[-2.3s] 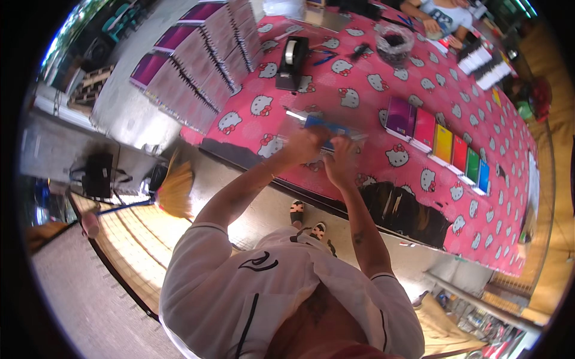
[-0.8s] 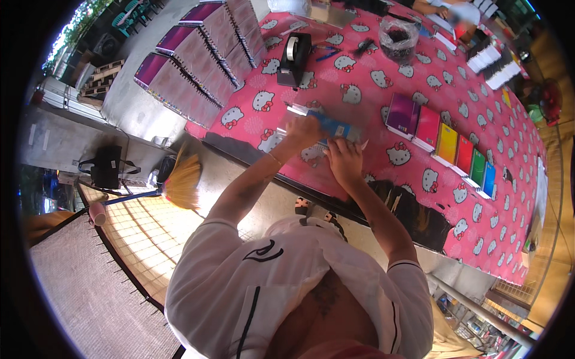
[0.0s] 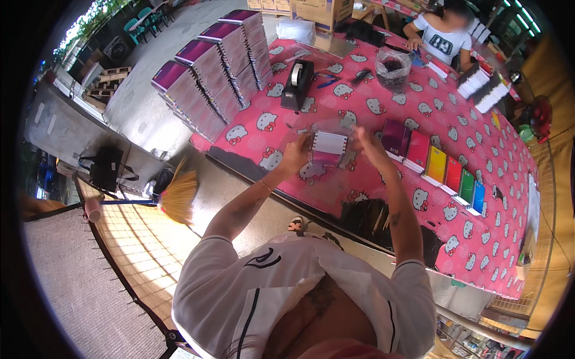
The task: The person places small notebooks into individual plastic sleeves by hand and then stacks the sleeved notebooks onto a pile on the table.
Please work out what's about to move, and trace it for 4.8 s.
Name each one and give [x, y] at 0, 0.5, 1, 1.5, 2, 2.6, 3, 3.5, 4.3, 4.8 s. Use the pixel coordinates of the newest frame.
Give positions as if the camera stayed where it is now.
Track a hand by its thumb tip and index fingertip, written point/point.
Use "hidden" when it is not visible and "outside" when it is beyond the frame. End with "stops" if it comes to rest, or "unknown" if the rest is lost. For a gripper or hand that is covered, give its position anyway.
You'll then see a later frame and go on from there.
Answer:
bundle of small spiral notebooks in clear plastic: [328, 150] [331, 145] [324, 146] [330, 149] [328, 148] [329, 151] [330, 143] [330, 151] [326, 150] [341, 154]
left hand: [306, 142]/[310, 133] [292, 95]/[293, 97] [308, 132]/[315, 126] [328, 136]/[332, 134] [339, 136]/[334, 106] [318, 155]/[327, 143] [329, 140]/[331, 129] [292, 89]/[293, 89] [330, 136]/[325, 137] [339, 162]/[335, 128]
right hand: [354, 133]/[351, 132] [330, 152]/[334, 139] [313, 149]/[319, 136] [346, 146]/[346, 141] [333, 146]/[346, 122] [331, 157]/[333, 150] [337, 146]/[346, 127] [336, 147]/[347, 136] [332, 146]/[345, 135] [329, 174]/[320, 169]

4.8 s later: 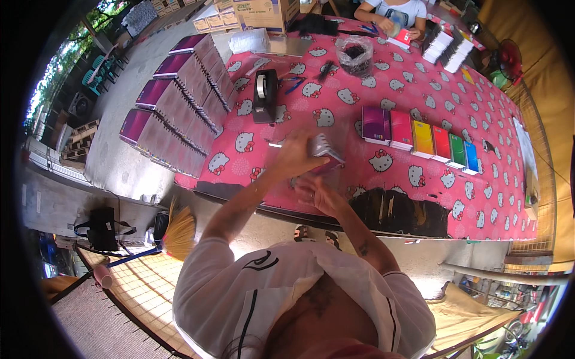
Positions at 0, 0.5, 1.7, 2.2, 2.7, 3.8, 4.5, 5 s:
bundle of small spiral notebooks in clear plastic: [324, 154] [324, 161] [316, 164] [319, 168] [319, 160] stops
left hand: [324, 162]/[310, 130] [285, 127]/[285, 123] [302, 152]/[307, 148] [325, 155]/[333, 140] [312, 153]/[312, 120] [297, 125]/[287, 112] [249, 118]/[245, 118] [318, 139]/[317, 141]
right hand: [318, 178]/[308, 174] [336, 157]/[338, 142] [320, 153]/[325, 143] [322, 165]/[324, 145] [323, 153]/[324, 132] [328, 155]/[331, 142] [325, 157]/[328, 133] [329, 154]/[337, 135]

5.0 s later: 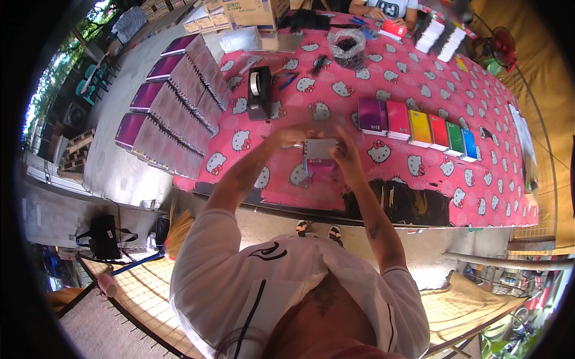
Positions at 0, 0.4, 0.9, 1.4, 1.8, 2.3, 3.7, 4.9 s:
bundle of small spiral notebooks in clear plastic: [321, 156] [279, 158] [217, 149] stops
stack of small multicolored spiral notebooks: hidden hidden hidden hidden [437, 188] [429, 188] stops
left hand: [320, 134]/[319, 136] [268, 169]/[250, 155] [244, 130]/[233, 116] [459, 165]/[467, 152] [464, 162]/[460, 156] [393, 145]/[397, 132] [416, 142]/[417, 134] [435, 209]/[442, 198]
right hand: [332, 148]/[339, 129] [313, 176]/[321, 154] [317, 181]/[325, 156] [469, 169]/[472, 155] [439, 198]/[439, 193] [435, 190]/[434, 182] [440, 185]/[438, 182] [447, 190]/[444, 188]

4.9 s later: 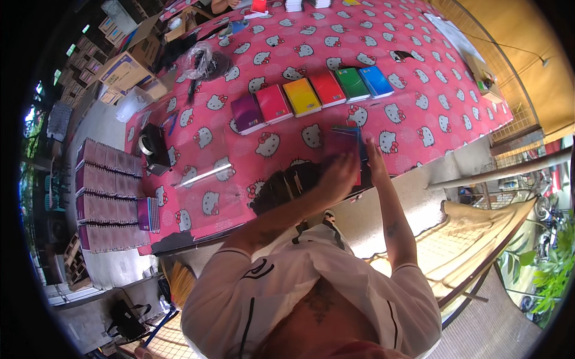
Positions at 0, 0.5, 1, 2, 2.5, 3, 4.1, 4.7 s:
stack of small multicolored spiral notebooks: [342, 153] [341, 159] [329, 163] [328, 160] [203, 227] [185, 232] [221, 168] [222, 166]
clear plastic wrapping sheet: hidden hidden hidden hidden [213, 146] [210, 167] [224, 187] [226, 184]
left hand: [354, 171]/[357, 156] [326, 176]/[321, 152] [330, 179]/[313, 150] [336, 178]/[321, 145] [183, 230]/[188, 222] [169, 233]/[172, 227] [206, 161]/[207, 176] [203, 187]/[206, 189]
right hand: [367, 141]/[367, 138] [345, 149]/[340, 145] [330, 183]/[339, 143] [321, 175]/[327, 146] [209, 106]/[211, 98] [208, 132]/[206, 120] [242, 182]/[247, 172] [245, 176]/[249, 172]

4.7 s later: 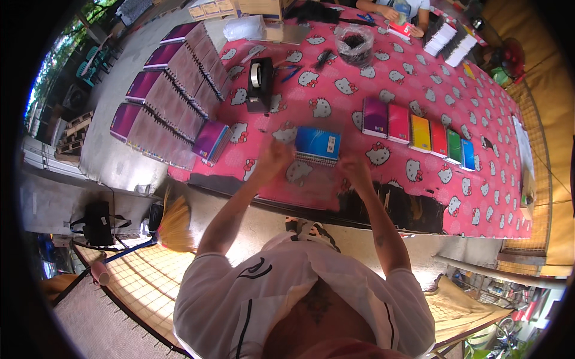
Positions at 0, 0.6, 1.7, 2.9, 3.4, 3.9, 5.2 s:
clear plastic wrapping sheet: [313, 163] [313, 150] [313, 148] [312, 146] [315, 145] [314, 144] [317, 139]
left hand: [290, 154]/[288, 156] [287, 126]/[287, 124] [315, 148]/[317, 144] [249, 108]/[250, 108] [316, 143]/[304, 143] [314, 158]/[321, 148] [252, 103]/[254, 105]
right hand: [337, 167]/[339, 165] [301, 172]/[308, 152] [303, 170]/[307, 149] [322, 165]/[324, 148] [318, 165]/[322, 150] [325, 127]/[325, 121] [307, 144]/[314, 129]

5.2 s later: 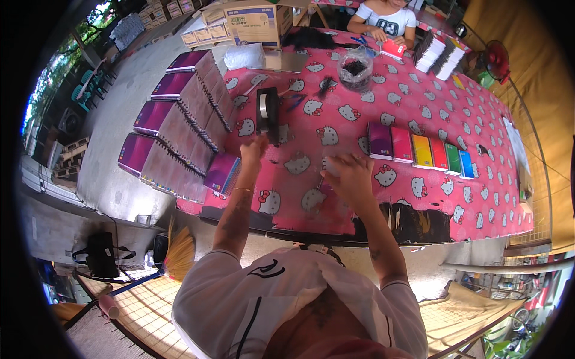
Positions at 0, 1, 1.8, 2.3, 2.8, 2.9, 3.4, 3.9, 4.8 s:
left hand: [263, 134]/[265, 135] [334, 161]/[341, 157] [330, 176]/[336, 159] [336, 168]/[331, 151] [254, 125]/[247, 125] [260, 124]/[258, 125] [255, 134]/[254, 141] [325, 160]/[327, 159] [320, 180]/[310, 160]
right hand: [325, 173]/[331, 158] [341, 171]/[338, 159] [343, 179]/[342, 162] [343, 166]/[345, 151] [337, 165]/[342, 149] [340, 166]/[344, 152] [342, 167]/[337, 155] [340, 168]/[346, 141] [340, 189]/[345, 163]

